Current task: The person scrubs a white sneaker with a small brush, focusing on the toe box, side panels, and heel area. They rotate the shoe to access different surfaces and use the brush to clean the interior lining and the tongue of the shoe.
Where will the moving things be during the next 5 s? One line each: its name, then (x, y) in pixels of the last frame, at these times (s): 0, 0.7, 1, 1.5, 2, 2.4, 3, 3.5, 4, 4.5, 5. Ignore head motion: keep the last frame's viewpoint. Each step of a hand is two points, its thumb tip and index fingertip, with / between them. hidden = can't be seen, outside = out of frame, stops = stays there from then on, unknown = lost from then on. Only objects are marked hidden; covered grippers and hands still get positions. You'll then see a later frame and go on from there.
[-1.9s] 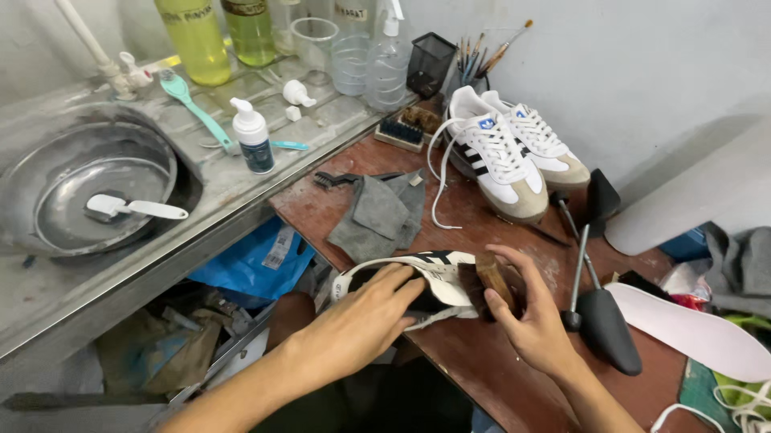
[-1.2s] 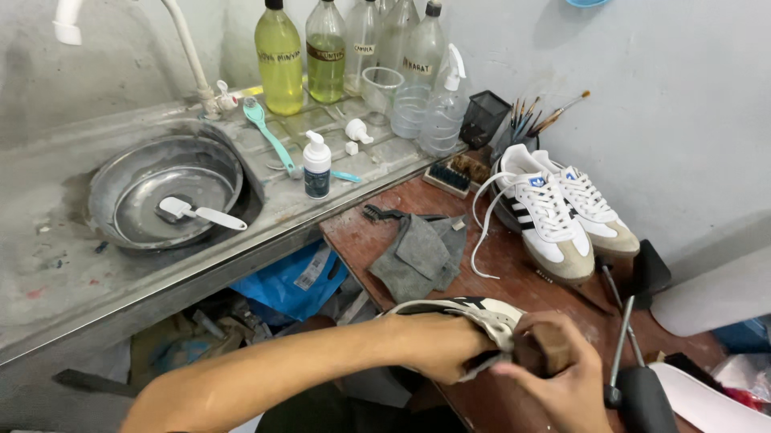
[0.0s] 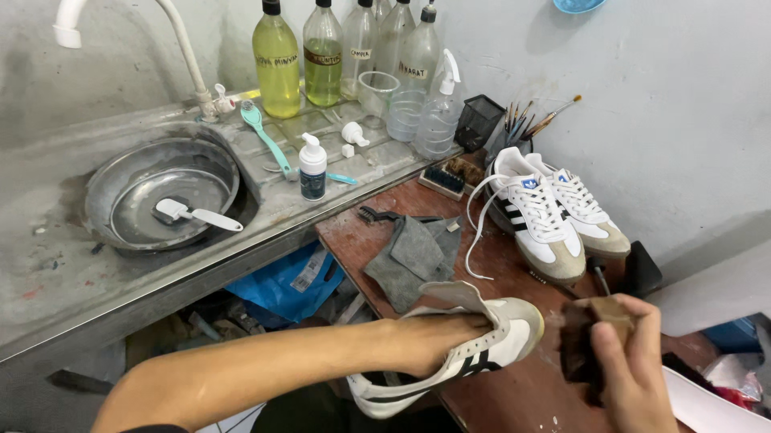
white Onitsuka Tiger sneaker with black stripes: (452, 351) (444, 363) (451, 359) (451, 362) (446, 356) (459, 369) (457, 365) (456, 362) (444, 364) (432, 361) (449, 333)
wooden shoe brush with dark bristles: (595, 343) (515, 363) (558, 329) (566, 318) (566, 323) (592, 324) (533, 330) (564, 326) (579, 310) (499, 378) (598, 326)
left hand: (482, 374)/(511, 347) (481, 386)/(509, 366) (481, 385)/(508, 356) (476, 380)/(495, 360) (480, 371)/(507, 343) (473, 392)/(503, 371) unknown
right hand: (606, 335)/(613, 311) (511, 395)/(491, 359) (557, 353)/(531, 319) (563, 342)/(547, 309) (553, 353)/(538, 317) (577, 343)/(560, 312) (527, 347)/(512, 311) (551, 344)/(545, 312) (564, 337)/(549, 297) (523, 376)/(491, 346) (573, 345)/(561, 309)

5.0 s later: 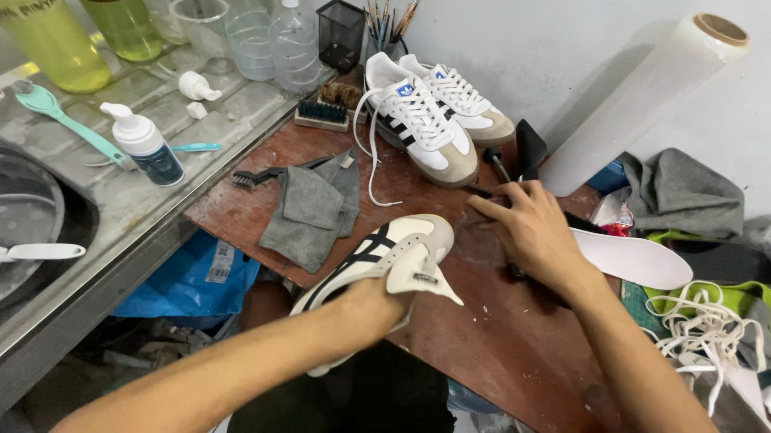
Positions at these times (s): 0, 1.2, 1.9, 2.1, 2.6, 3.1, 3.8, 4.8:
white Onitsuka Tiger sneaker with black stripes: (373, 271) (377, 297) (371, 287) (362, 286) (397, 270) (402, 266) (398, 269) (419, 273)
wooden shoe brush with dark bristles: (496, 216) (452, 239) (476, 222) (423, 258) (430, 269) (396, 364) (398, 356) (438, 322)
left hand: (392, 320)/(424, 290) (412, 289)/(428, 278) (401, 277)/(408, 269) (404, 283)/(412, 273) (424, 271)/(437, 251) (426, 262)/(440, 240) (381, 363)/(384, 336) (428, 343)/(395, 282)
right hand: (480, 242)/(461, 212) (456, 260)/(438, 232) (480, 248)/(463, 225) (438, 287)/(416, 257) (454, 303)/(433, 282) (397, 374)/(379, 378) (427, 369)/(406, 345) (481, 335)/(487, 295)

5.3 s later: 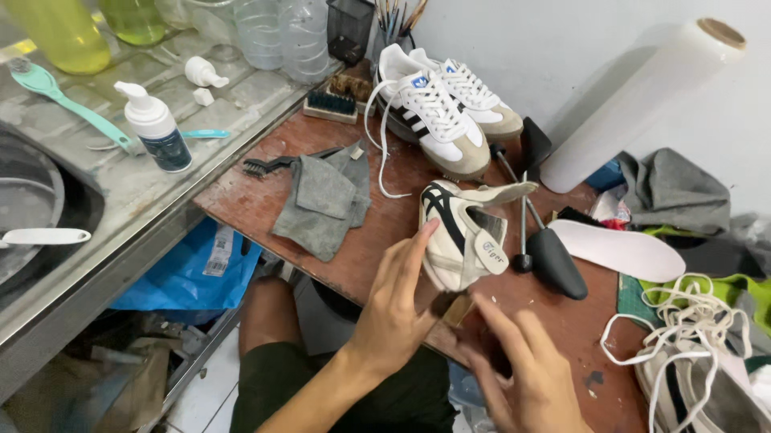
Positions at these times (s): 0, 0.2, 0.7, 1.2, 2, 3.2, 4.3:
white Onitsuka Tiger sneaker with black stripes: (460, 235) (463, 229) (376, 246) (375, 230) (375, 250) (360, 265) (360, 268)
wooden shoe brush with dark bristles: (467, 319) (526, 285) (540, 293) (580, 282) stops
small suede brush with white head and black handle: (490, 179) (490, 179) (490, 179) (497, 191) (510, 214) (464, 250) (475, 228)
left hand: (464, 303)/(432, 235) (458, 296)/(428, 233) (343, 297)/(315, 240) (370, 287)/(319, 212) (350, 303)/(353, 266) (407, 301)/(406, 283) (408, 297)/(411, 280)
right hand: (474, 351)/(489, 302) (502, 330)/(527, 293) (525, 338)/(544, 302) (477, 195)/(482, 197) (511, 237)/(494, 239) (456, 246)/(467, 258) (468, 226)/(474, 234)

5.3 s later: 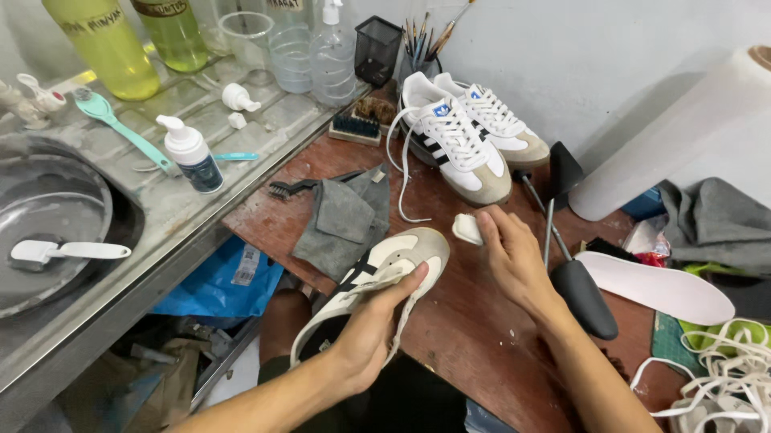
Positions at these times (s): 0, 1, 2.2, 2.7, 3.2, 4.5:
white Onitsuka Tiger sneaker with black stripes: (373, 289) (373, 289) (379, 285) (373, 288) (374, 294) (369, 311)
small suede brush with white head and black handle: (479, 235) (457, 221) (456, 220) (454, 231) (445, 238) (442, 256)
left hand: (429, 274)/(439, 257) (431, 309)/(412, 265) (433, 300)/(422, 265) (431, 298)/(433, 265) (393, 324)/(427, 294) (399, 320)/(422, 286)
right hand: (478, 222)/(475, 241) (448, 238)/(448, 199) (450, 245)/(446, 203) (430, 249)/(444, 208) (430, 250)/(431, 221) (431, 259)/(433, 232)

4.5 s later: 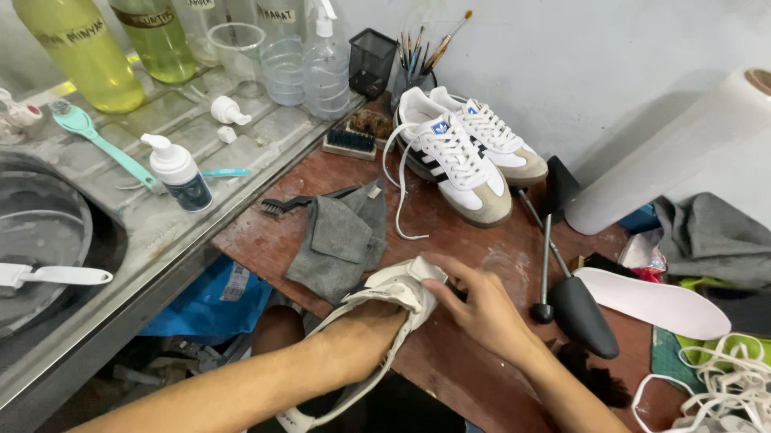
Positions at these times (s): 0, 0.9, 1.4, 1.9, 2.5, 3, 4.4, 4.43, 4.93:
white Onitsuka Tiger sneaker with black stripes: (367, 334) (371, 327) (368, 328) (370, 338) (363, 344) (355, 342) (347, 328) (347, 333) (353, 334)
small suede brush with white head and black handle: (443, 279) (449, 261) (442, 272) (443, 284) (450, 277) (450, 274) (448, 291) (446, 288) (442, 264)
left hand: (399, 344)/(422, 307) (391, 343)/(424, 308) (400, 338)/(429, 306) (396, 342)/(431, 309) (387, 357)/(419, 325) (392, 349)/(403, 323) (390, 310)/(388, 313) (389, 312)/(387, 315) (396, 329)/(396, 314)
right hand: (433, 282)/(433, 254) (436, 276)/(438, 250) (434, 278)/(434, 254) (434, 285)/(432, 257) (440, 280)/(437, 253) (437, 279)/(434, 249) (434, 294)/(432, 264) (431, 297)/(430, 268) (423, 271)/(424, 241)

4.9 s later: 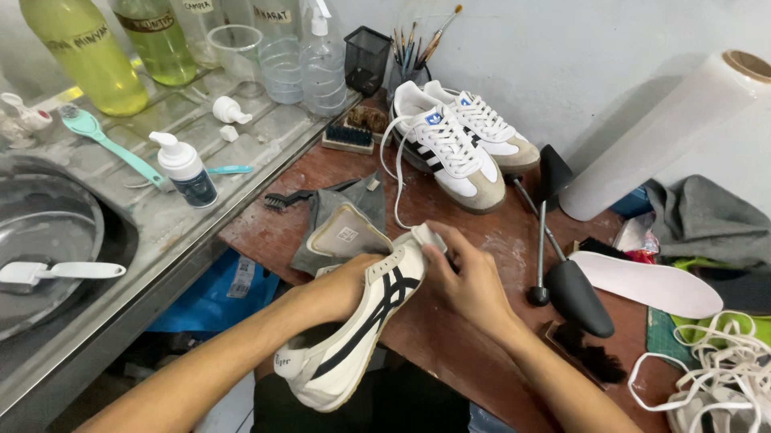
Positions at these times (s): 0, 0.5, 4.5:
white Onitsuka Tiger sneaker with black stripes: (355, 319) (374, 330) (382, 326)
small suede brush with white head and black handle: (438, 249) (441, 251) (463, 253)
left hand: (397, 313)/(396, 300) (401, 321)/(415, 310) outside/(432, 413)
right hand: (420, 256)/(421, 228) (425, 259)/(421, 238) (449, 265)/(446, 235)

